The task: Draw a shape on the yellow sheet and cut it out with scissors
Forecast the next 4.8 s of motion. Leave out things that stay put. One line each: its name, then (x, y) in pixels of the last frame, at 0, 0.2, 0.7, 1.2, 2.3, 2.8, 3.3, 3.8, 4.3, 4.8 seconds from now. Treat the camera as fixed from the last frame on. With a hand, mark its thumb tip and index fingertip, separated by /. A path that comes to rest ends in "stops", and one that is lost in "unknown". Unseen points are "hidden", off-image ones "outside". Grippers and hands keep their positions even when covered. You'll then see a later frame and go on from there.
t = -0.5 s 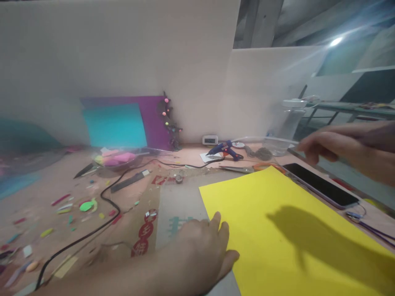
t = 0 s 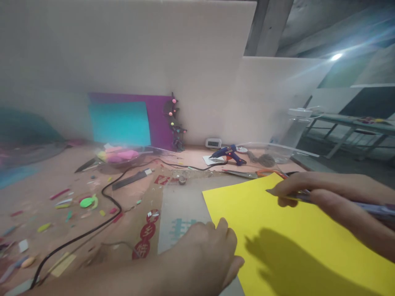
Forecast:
lavender pen: (336, 202) (304, 201) (232, 176) (229, 178) (226, 179) (225, 184) (227, 180) (226, 181) (222, 184) (226, 180)
left hand: (236, 261)/(227, 243) (236, 260)/(227, 240) (239, 259)/(228, 239) (237, 258)/(227, 246) (234, 261)/(225, 261) (235, 261)/(225, 260) (235, 256)/(228, 242) (237, 254)/(227, 243) (224, 262)/(234, 246) (223, 262)/(231, 250)
right hand: (309, 193)/(282, 197) (252, 190)/(235, 195) (221, 167)/(212, 171) (207, 176)/(211, 182) (202, 182)/(216, 186) (200, 186)/(209, 187) (204, 182)/(214, 188) (200, 185)/(211, 190) (201, 188)/(211, 191) (207, 185)/(216, 189)

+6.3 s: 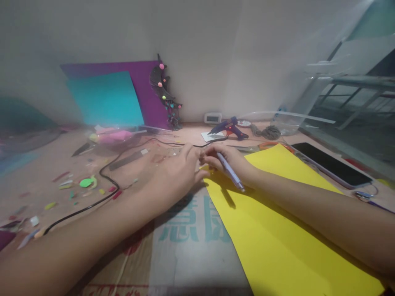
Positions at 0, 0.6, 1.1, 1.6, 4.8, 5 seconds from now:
small round gray cap: (193, 160) (211, 168) (210, 167) (210, 167) (210, 161) (211, 161)
left hand: (204, 171)/(198, 162) (227, 214)/(224, 189) stops
right hand: (203, 158)/(204, 159) (214, 171)/(212, 171) (211, 171)/(209, 170) (211, 168)/(209, 168) (211, 156)/(211, 158) (210, 156)/(211, 158)

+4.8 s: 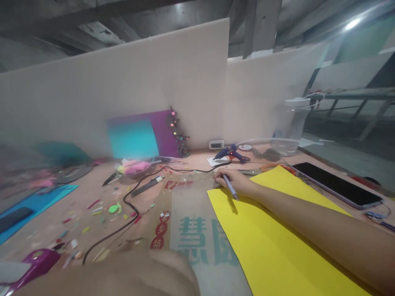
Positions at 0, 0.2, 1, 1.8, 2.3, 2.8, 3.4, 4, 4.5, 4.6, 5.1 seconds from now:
lavender pen: (230, 186) (231, 186) (232, 191) (232, 193) (231, 193) (232, 193) (233, 194) (233, 194) (219, 193) (215, 192) (200, 189)
purple paper sheets: (156, 129) (156, 129) (156, 129) (156, 129) (156, 129) (158, 125) (151, 126) (155, 126) (153, 123) (150, 123) (141, 125)
turquoise paper sheet: (134, 140) (134, 140) (134, 140) (134, 140) (134, 140) (134, 140) (131, 138) (135, 138) (137, 137) (137, 138) (124, 138)
right hand: (217, 180)/(217, 181) (216, 180)/(217, 181) (216, 179)/(217, 184) (216, 180)/(217, 184) (216, 181)/(216, 184) (216, 181)/(217, 184) (216, 181)/(216, 184) (216, 180)/(217, 184) (221, 180)/(216, 180) (222, 179)/(216, 180) (195, 170)/(197, 170)

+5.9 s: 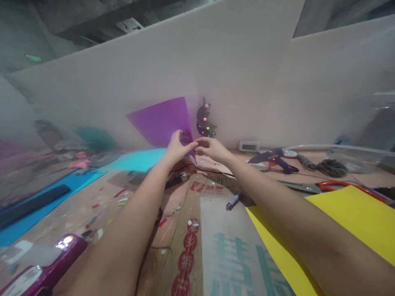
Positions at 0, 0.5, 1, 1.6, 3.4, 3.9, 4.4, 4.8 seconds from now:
purple paper sheets: (163, 123) (171, 121) (172, 121) (172, 121) (176, 129) (183, 124) (186, 115) (189, 117)
turquoise paper sheet: (137, 160) (137, 160) (137, 160) (137, 160) hidden (173, 142) (173, 134) (170, 134)
left hand: (196, 143)/(188, 134) (197, 145)/(194, 140) (197, 146)/(194, 136) (198, 146)/(194, 136) unknown
right hand: (194, 150)/(192, 145) (196, 150)/(198, 144) (196, 150)/(195, 146) (195, 151)/(196, 147) (208, 147)/(205, 146) (207, 147)/(205, 147) (212, 149)/(211, 147) (205, 149)/(206, 147)

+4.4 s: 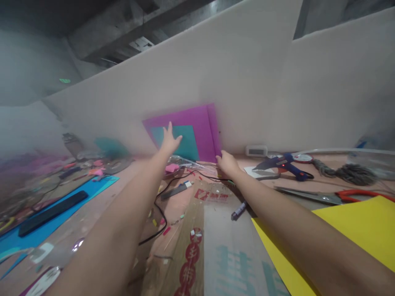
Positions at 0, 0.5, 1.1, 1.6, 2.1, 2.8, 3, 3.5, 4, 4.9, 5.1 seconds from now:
lavender pen: (239, 211) (239, 211) (239, 211) (271, 217) (332, 230) (323, 227) (326, 230) (322, 229) (323, 234) stops
purple paper sheets: (190, 123) (193, 124) (181, 123) (181, 123) (181, 123) (181, 123) (181, 123) (187, 150) (183, 141) (176, 124) (174, 125)
turquoise paper sheet: (177, 141) (174, 141) (176, 144) (176, 144) (176, 144) (179, 150) (180, 151) (181, 155) (177, 150) (169, 140) (166, 142)
left hand: (183, 138)/(172, 122) (192, 143)/(180, 130) (233, 195)/(224, 199) (257, 223)/(252, 225) (262, 236)/(245, 203) (226, 183)/(228, 181) (202, 176)/(213, 170) (170, 150)/(171, 145) unknown
right hand: (217, 155)/(216, 153) (210, 155)/(211, 153) (187, 119)/(185, 125) (284, 216)/(261, 201) (298, 212)/(302, 220) (293, 211)/(295, 221) (294, 214)/(296, 223) (292, 216)/(295, 227) (290, 215)/(295, 227) (287, 217)/(293, 232) (286, 218)/(292, 232)

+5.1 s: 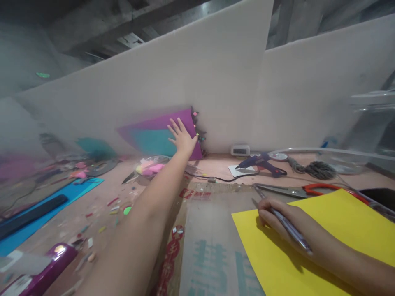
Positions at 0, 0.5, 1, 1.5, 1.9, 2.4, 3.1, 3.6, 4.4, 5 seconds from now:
lavender pen: (286, 223) (285, 223) (284, 223) (284, 222) (284, 223) (257, 240) (238, 242) (238, 242) (238, 242) hidden
purple paper sheets: (161, 125) (155, 128) (151, 132) (163, 123) (166, 122) stops
turquoise paper sheet: (153, 142) (150, 145) (148, 147) (159, 138) (161, 140) (162, 141) (162, 139) (161, 143) (153, 142) (157, 151)
left hand: (197, 136)/(178, 118) (190, 128)/(163, 121) (184, 130)/(159, 123) (193, 133)/(189, 117) (190, 137)/(172, 128) (182, 147)/(176, 136) (181, 151)/(175, 140) (178, 163)/(175, 160) (178, 159)/(179, 156) (242, 238)/(240, 239)
right hand: (257, 210)/(263, 223) (256, 212)/(262, 223) (257, 213)/(262, 222) (256, 214)/(261, 222) (256, 213)/(262, 223) (259, 224)/(255, 226) (192, 154)/(197, 159) (192, 159)/(196, 158) (204, 162)/(212, 168) unknown

